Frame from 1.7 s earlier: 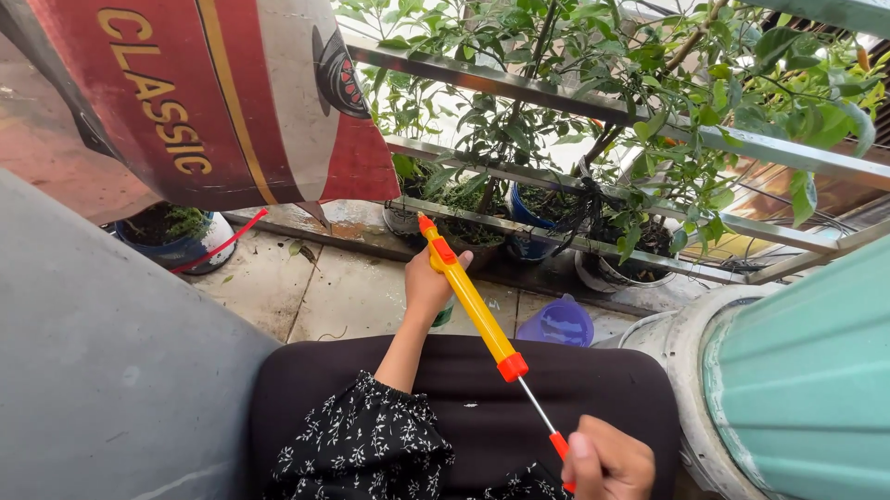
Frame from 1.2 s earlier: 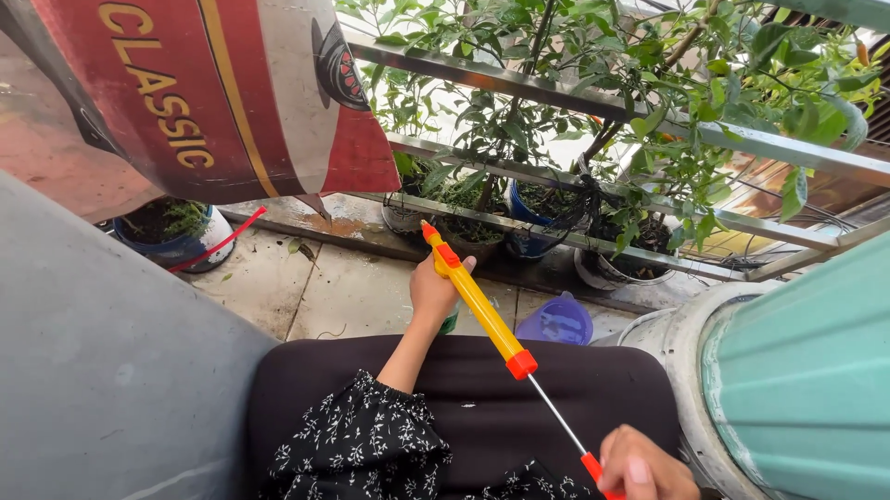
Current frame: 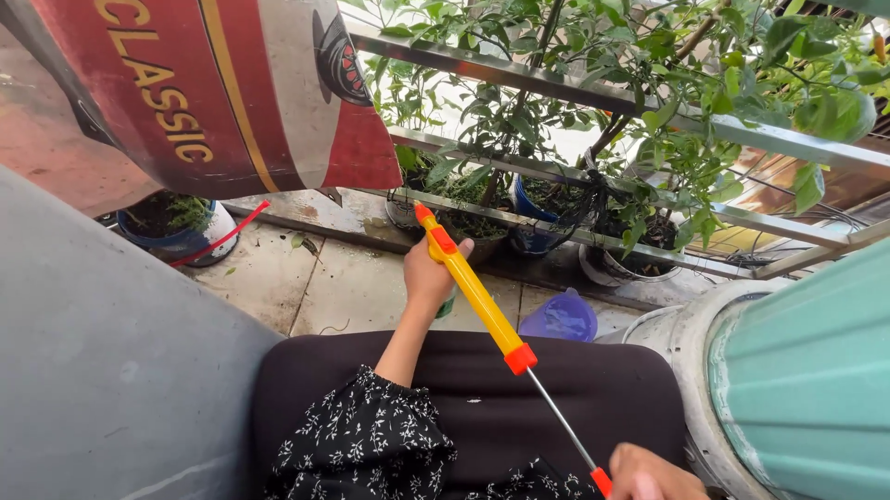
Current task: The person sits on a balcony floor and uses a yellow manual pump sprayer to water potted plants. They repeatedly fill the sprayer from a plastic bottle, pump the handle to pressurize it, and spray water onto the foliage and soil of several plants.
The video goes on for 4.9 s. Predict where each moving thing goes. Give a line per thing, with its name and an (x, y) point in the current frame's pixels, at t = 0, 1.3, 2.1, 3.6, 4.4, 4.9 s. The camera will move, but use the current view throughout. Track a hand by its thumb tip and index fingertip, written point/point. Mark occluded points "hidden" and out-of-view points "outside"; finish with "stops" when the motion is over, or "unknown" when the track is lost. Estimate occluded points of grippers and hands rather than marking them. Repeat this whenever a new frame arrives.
yellow pump sprayer with green bottle: (473, 289) (476, 288) (475, 295) (478, 296) (473, 294) (483, 307)
left hand: (471, 242)/(448, 262) (473, 245)/(453, 262) (476, 249)/(459, 260) (476, 255)/(455, 270) (463, 258)/(449, 266) (477, 274)/(463, 278)
right hand: (622, 488)/outside (664, 471)/(653, 491) (576, 399)/(563, 444) (581, 390)/(568, 430) (637, 425)/(599, 445) (589, 382)/(553, 394)

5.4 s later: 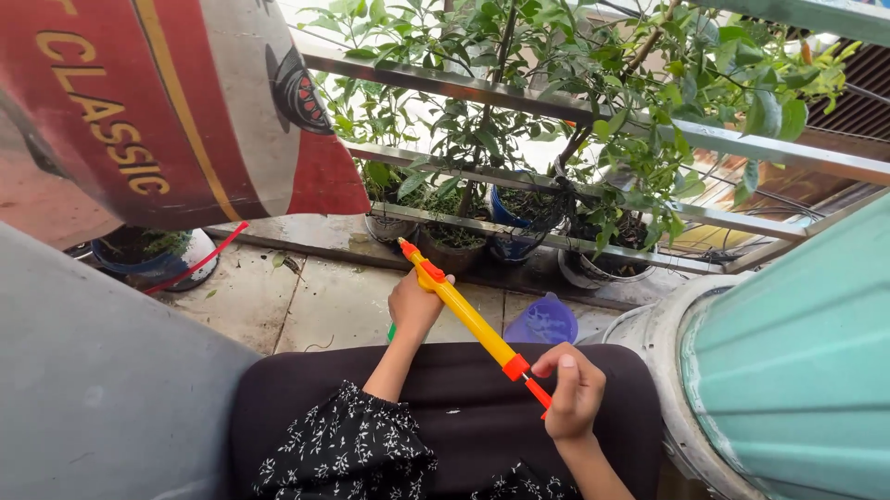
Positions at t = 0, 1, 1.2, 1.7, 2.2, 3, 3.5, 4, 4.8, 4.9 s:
right hand: (562, 355)/(532, 375) (489, 474)/(482, 364) (489, 475)/(473, 376) (479, 459)/(472, 377) (509, 400)/(498, 386) (495, 404)/(512, 437) (499, 404)/(533, 445) (503, 400)/(551, 434) (614, 466)/(628, 484) (617, 464)/(603, 482)

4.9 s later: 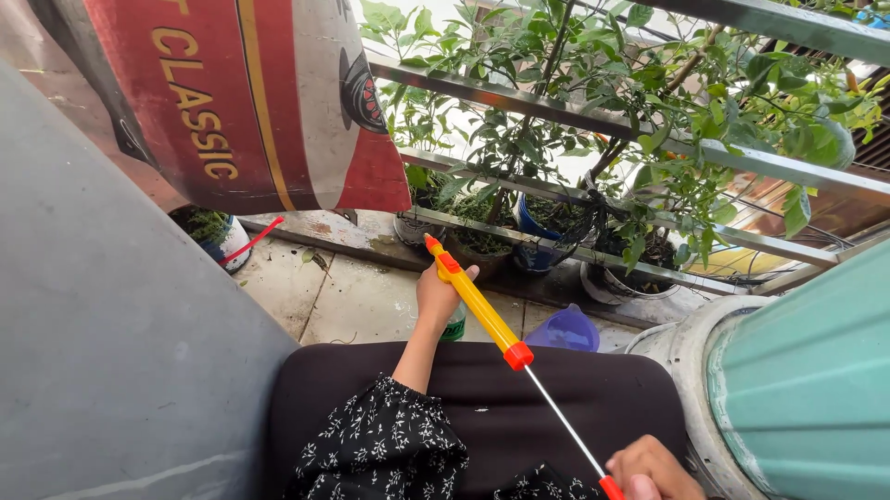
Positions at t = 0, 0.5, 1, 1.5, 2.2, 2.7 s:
yellow pump sprayer with green bottle: (476, 301) (484, 313) (488, 319) stops
left hand: (477, 268)/(457, 284) (484, 278)/(467, 289) (490, 285)/(473, 292) stops
right hand: (637, 475)/(621, 493) (588, 432)/(553, 402) (565, 415)/(531, 383) (559, 396)/(527, 379) (537, 405)/(531, 388) (534, 405)/(540, 412)

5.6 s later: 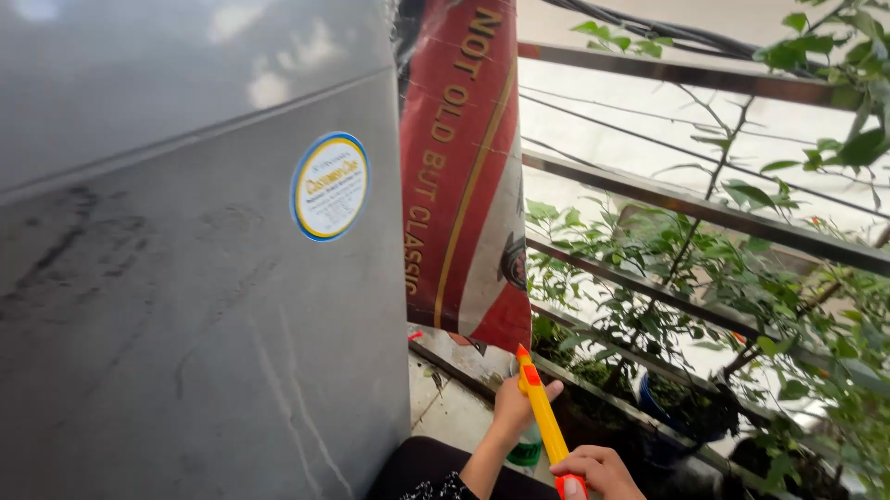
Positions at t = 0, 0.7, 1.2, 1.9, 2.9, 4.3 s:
yellow pump sprayer with green bottle: (544, 418) (567, 443) (561, 433) (577, 451) (586, 458) (580, 449)
left hand: (563, 379)/(535, 396) (572, 397)/(546, 414) (564, 395)/(544, 401) (579, 413)/(562, 421) (591, 420)/(567, 433) (584, 417)/(564, 417)
right hand: (564, 460)/(550, 461) outside unknown

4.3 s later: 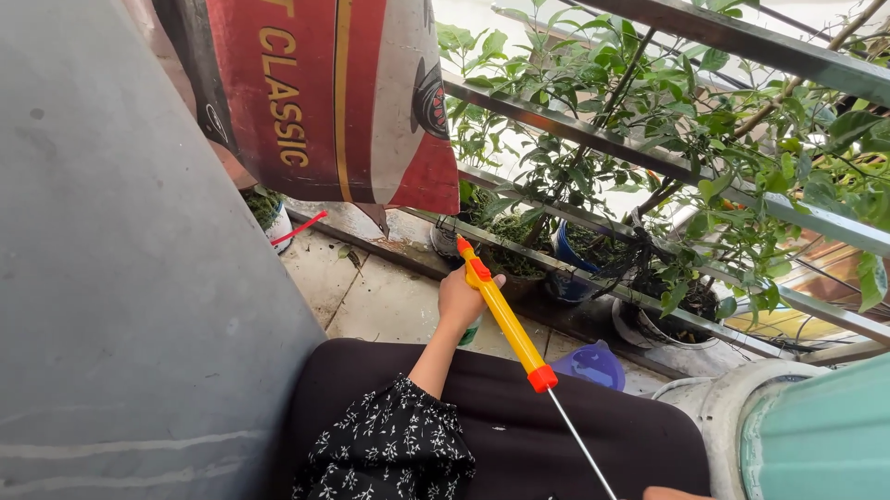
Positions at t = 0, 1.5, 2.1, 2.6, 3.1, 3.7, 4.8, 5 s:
yellow pump sprayer with green bottle: (502, 311) (522, 338) (565, 333) (603, 349) (615, 350) (596, 339) (591, 333) (585, 329)
left hand: (504, 279)/(484, 281) (524, 298)/(507, 309) (571, 293)/(549, 307) (608, 308)/(593, 322) (615, 312)/(601, 323) (593, 297)/(585, 304) (582, 297)/(575, 305) (582, 292)/(571, 295)
right hand: (600, 479)/outside (580, 420)/(563, 424) (596, 412)/(584, 415) (628, 424)/(615, 435) (638, 424)/(632, 434) (619, 413)/(612, 426) (628, 408)/(619, 415) (619, 411)/(608, 416)

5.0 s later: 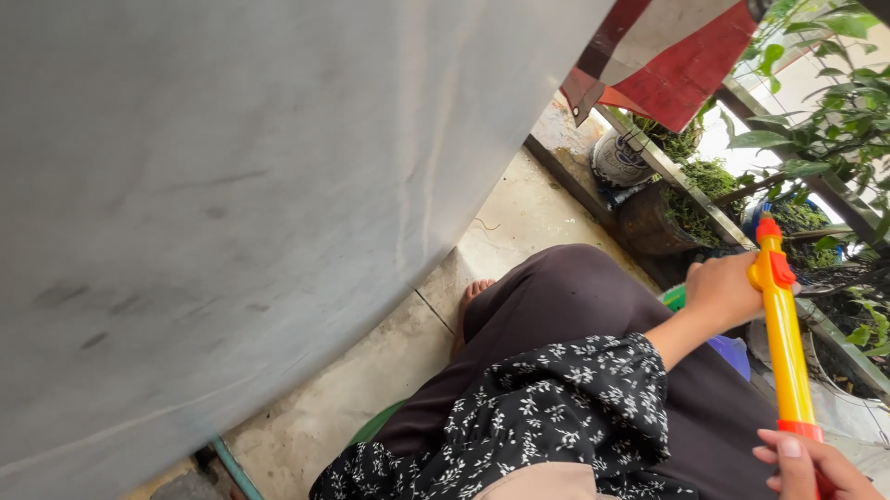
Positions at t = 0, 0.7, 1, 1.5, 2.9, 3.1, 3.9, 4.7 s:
yellow pump sprayer with green bottle: (783, 331) (731, 241) (695, 201) (720, 250) (677, 223) (699, 237) (715, 295) (717, 291)
left hand: (802, 289)/(770, 285) (755, 189)/(724, 188) (719, 142)/(675, 159) (720, 208)/(686, 208) (706, 175)/(667, 183) (706, 191)/(669, 196) (712, 255)/(693, 244) (719, 249)/(693, 242)
right hand: (790, 432)/(764, 428) (741, 405)/(712, 405) outside/(738, 480) (807, 438)/(772, 402) unknown

